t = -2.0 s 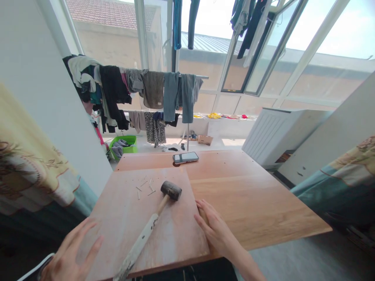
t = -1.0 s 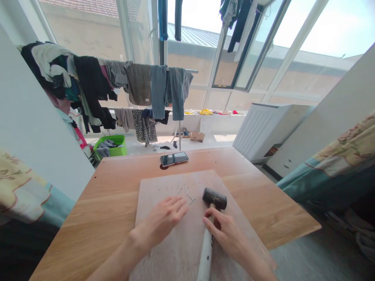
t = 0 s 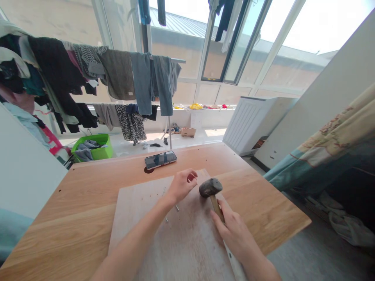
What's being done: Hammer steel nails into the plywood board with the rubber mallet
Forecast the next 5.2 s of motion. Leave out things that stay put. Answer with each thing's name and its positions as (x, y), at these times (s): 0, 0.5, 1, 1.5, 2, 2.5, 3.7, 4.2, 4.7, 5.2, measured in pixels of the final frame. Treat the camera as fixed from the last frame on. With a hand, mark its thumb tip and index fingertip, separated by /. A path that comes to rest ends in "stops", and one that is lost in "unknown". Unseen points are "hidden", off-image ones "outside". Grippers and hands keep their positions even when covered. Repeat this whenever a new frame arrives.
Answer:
rubber mallet: (220, 217) (223, 217) (223, 216) (222, 209) (219, 203) (221, 206) (219, 208) (218, 208) (221, 209) (222, 208)
right hand: (214, 211)/(209, 200) (214, 204)/(209, 197) (214, 202)/(210, 199) (216, 194)/(211, 194) (213, 188)/(206, 184) (215, 188)/(208, 186) (212, 191)/(204, 186) (212, 190)/(205, 186) (211, 190)/(208, 189) (214, 190)/(206, 185)

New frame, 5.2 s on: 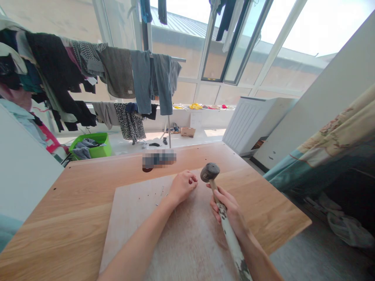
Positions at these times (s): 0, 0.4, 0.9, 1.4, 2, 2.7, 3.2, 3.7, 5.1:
rubber mallet: (221, 208) (218, 208) (221, 208) (221, 208) (218, 208) (223, 210) (230, 199) (226, 208) (228, 212)
left hand: (195, 184)/(198, 184) (195, 184)/(198, 184) (195, 185)/(198, 182) (195, 184)/(198, 184) (194, 184)/(198, 185) (195, 183)/(197, 180) (195, 183)/(198, 183) (195, 183)/(199, 184) (182, 196)/(187, 199)
right hand: (213, 189)/(205, 184) (211, 190)/(203, 185) (213, 189)/(205, 184) (213, 189)/(205, 184) (211, 190)/(203, 186) (210, 205)/(212, 202) (222, 191)/(218, 192) (218, 201)/(216, 196) (220, 201)/(219, 207)

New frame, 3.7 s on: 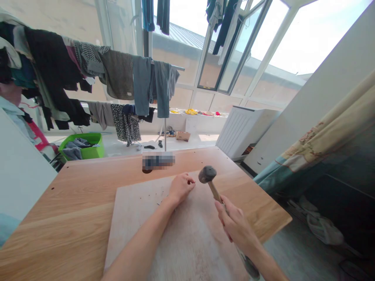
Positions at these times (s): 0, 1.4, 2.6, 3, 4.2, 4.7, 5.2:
rubber mallet: (221, 206) (224, 210) (224, 210) (218, 207) (219, 214) stops
steel nail: hidden (185, 194) (185, 184) (185, 185) (173, 193) (177, 188) (178, 185)
left hand: (193, 184)/(196, 186) (182, 196)/(186, 199) (186, 185)/(189, 183) (186, 185)/(189, 181) (170, 195)/(170, 195) (174, 191)/(177, 191) (178, 185)/(181, 185)
right hand: (215, 200)/(212, 196) (216, 200)/(215, 206) (217, 201)/(214, 204) (213, 202)/(208, 199) (215, 212)/(209, 209) stops

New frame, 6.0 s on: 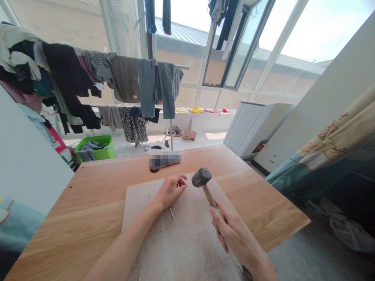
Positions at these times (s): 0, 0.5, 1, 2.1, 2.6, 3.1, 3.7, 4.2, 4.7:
rubber mallet: (216, 212) (214, 207) (226, 212) (230, 214) (231, 214) (230, 214) (206, 209) (213, 214) (226, 218)
steel nail: (185, 185) (185, 186) (186, 186) (194, 184) stops
steel nail: hidden hidden hidden (177, 181) (178, 185) (177, 187) (178, 187) (178, 187) (186, 186)
left hand: (186, 186)/(188, 181) (186, 187)/(189, 179) (186, 186)/(187, 178) (177, 184)/(180, 181) (178, 187)/(180, 187) (179, 188)/(180, 185) (178, 188)/(180, 182) (178, 188)/(181, 181) (167, 190)/(169, 190)
right hand: (210, 207)/(205, 208) (207, 206)/(204, 196) (223, 211)/(218, 204) (225, 211)/(220, 204) (226, 211)/(220, 205) (226, 212)/(219, 206) (200, 204)/(195, 202) (207, 213)/(203, 205) (222, 217)/(216, 212)

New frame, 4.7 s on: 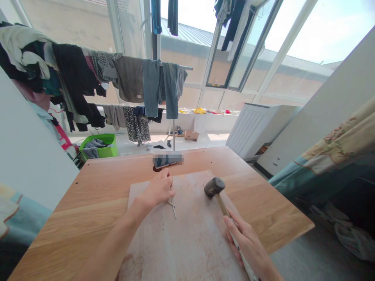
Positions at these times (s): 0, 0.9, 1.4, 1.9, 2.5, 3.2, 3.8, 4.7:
rubber mallet: (227, 219) (227, 219) (216, 215) (202, 210) (215, 220) stops
steel nail: (174, 212) (174, 212) (174, 212) (174, 212) (174, 212) (179, 210) (182, 208) (165, 189)
left hand: (169, 190)/(171, 189) (171, 187)/(174, 186) (174, 188)/(175, 187) (173, 188)/(175, 179) (173, 190)/(175, 182) (170, 204)/(178, 201) (176, 207)/(181, 213) (165, 189)/(166, 190)

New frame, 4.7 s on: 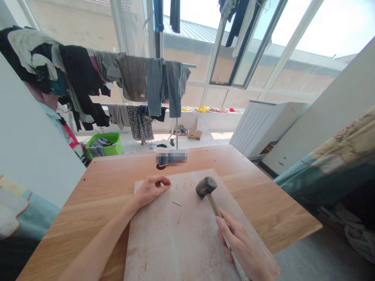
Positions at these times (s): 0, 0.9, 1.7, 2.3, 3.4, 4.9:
rubber mallet: (220, 219) (216, 217) (192, 211) (215, 220) (214, 220) (213, 223)
steel nail: (177, 204) (177, 204) (177, 204) (177, 204) (162, 190) hidden
left hand: (169, 186)/(170, 187) (170, 189)/(172, 184) (169, 189)/(172, 184) (178, 194)/(182, 192) (163, 189)/(165, 190) (174, 204)/(176, 205)
right hand: (215, 218)/(210, 217) (210, 216)/(205, 211) (186, 209)/(184, 200) (210, 219)/(204, 214) (210, 218)/(203, 215) (207, 223)/(204, 218)

